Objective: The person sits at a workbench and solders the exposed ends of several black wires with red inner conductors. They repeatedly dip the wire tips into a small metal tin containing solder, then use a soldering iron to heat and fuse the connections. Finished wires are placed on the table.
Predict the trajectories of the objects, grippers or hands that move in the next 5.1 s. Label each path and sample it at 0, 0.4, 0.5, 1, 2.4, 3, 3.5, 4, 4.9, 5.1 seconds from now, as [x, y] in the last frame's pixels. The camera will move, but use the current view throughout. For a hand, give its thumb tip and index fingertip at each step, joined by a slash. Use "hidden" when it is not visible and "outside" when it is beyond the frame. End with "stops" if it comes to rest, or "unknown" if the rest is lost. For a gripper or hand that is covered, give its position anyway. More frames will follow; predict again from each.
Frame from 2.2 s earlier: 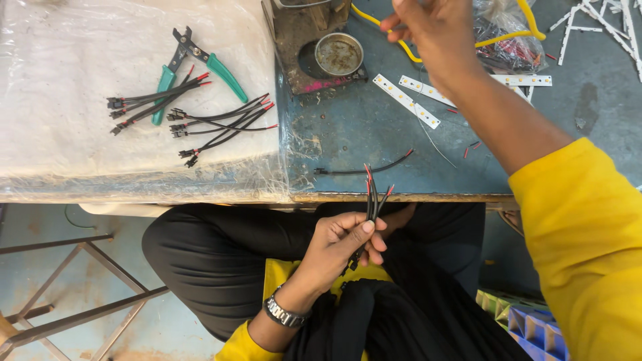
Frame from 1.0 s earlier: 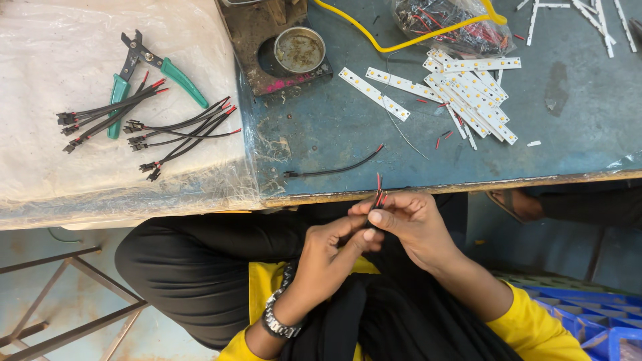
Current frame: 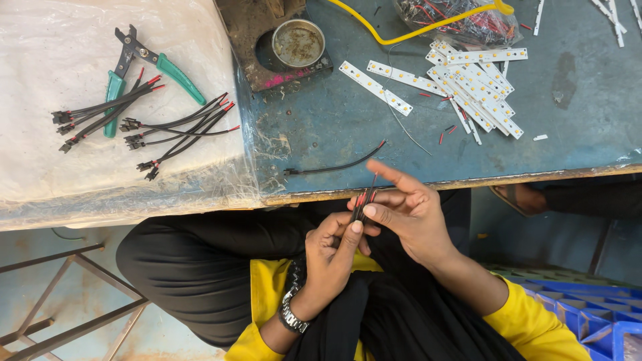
bundle of black wires with red tips: [359, 213] [356, 213] [356, 214] [363, 222] [356, 221] [354, 225] [346, 224] [354, 221] stops
left hand: [358, 223]/[366, 219] [356, 225]/[365, 214] [355, 224]/[365, 213] [365, 228]/[367, 213] [355, 231]/[364, 218] [357, 230]/[359, 219] [349, 231]/[352, 218] [356, 229]/[366, 220] [361, 230]/[363, 216] [357, 229]/[356, 222]
right hand: [372, 209]/[370, 168] [369, 213]/[364, 176] [368, 214]/[362, 180] [376, 210]/[376, 169] [384, 223]/[372, 194] [375, 210]/[368, 204] [428, 170]/[417, 157] [368, 212]/[355, 205] [364, 215]/[357, 208] [365, 215]/[359, 210]

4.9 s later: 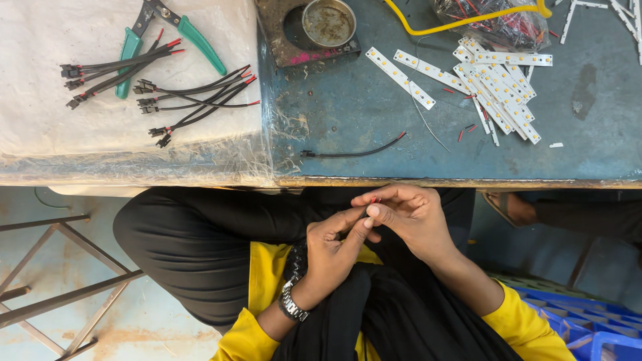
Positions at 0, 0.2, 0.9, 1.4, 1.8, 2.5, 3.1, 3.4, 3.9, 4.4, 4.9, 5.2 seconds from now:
bundle of black wires with red tips: [364, 217] [363, 215] [364, 216] [364, 217] [366, 218] [365, 217] [361, 218] [361, 216] [366, 217] [375, 221] [355, 217] [345, 217]
left hand: [369, 220]/[372, 207] [365, 219]/[364, 212] [368, 219]/[363, 220] [368, 220]/[364, 221] [370, 221]/[366, 221] [367, 220]/[364, 221] [358, 217]/[358, 216] [362, 220]/[361, 218] [367, 220]/[375, 210] [376, 223]/[380, 212] [355, 221]/[358, 210] [345, 221]/[350, 210]
right hand: [373, 206]/[365, 198] [373, 206]/[367, 201] [374, 205]/[370, 198] [376, 206]/[370, 198] [377, 205]/[372, 199] [379, 208]/[370, 189] [384, 215]/[372, 195] [375, 209]/[365, 198] [378, 209]/[366, 200] [384, 214]/[375, 205] [368, 210]/[362, 205] [359, 209]/[353, 204]

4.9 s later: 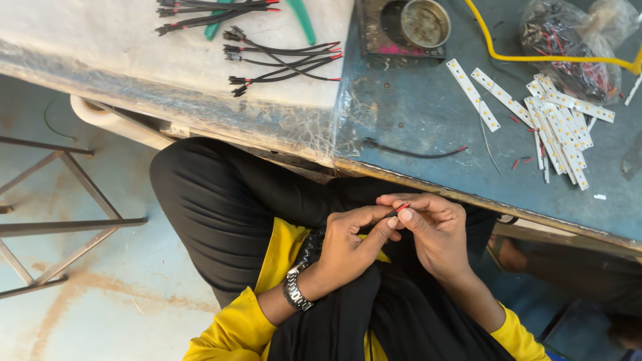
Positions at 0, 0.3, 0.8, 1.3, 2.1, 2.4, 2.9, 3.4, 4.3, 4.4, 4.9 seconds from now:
bundle of black wires with red tips: [391, 216] [383, 213] [375, 211] [387, 215] [231, 192] [245, 183] [248, 179] [250, 178] [259, 178] stops
left hand: [395, 219]/[399, 209] [387, 216]/[392, 208] [375, 214]/[378, 207] [386, 223]/[392, 212] [223, 189]/[238, 192] [238, 180]/[252, 185] [242, 177]/[254, 182] [244, 174]/[257, 177] [261, 166]/[272, 171] [263, 164]/[274, 168] [264, 164]/[278, 167]
right hand: [404, 213]/[399, 206] [397, 209]/[392, 203] [391, 204]/[386, 201] [397, 208]/[395, 204] unknown

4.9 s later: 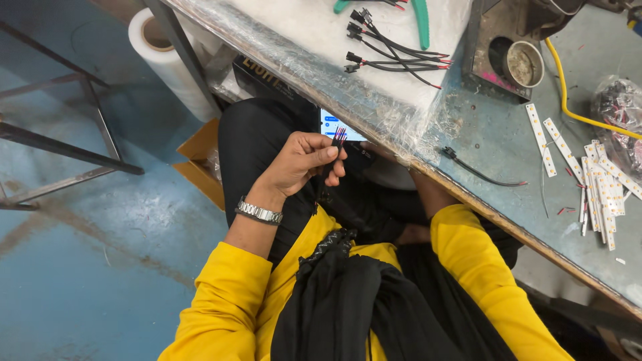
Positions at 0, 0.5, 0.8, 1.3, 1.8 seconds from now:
bundle of black wires with red tips: [331, 160] [331, 159] [337, 160] [339, 160] [353, 176]
left hand: [343, 143]/[351, 151] [341, 145]/[349, 152] [345, 148]/[352, 156] [343, 152]/[350, 159] [358, 169]/[364, 175]

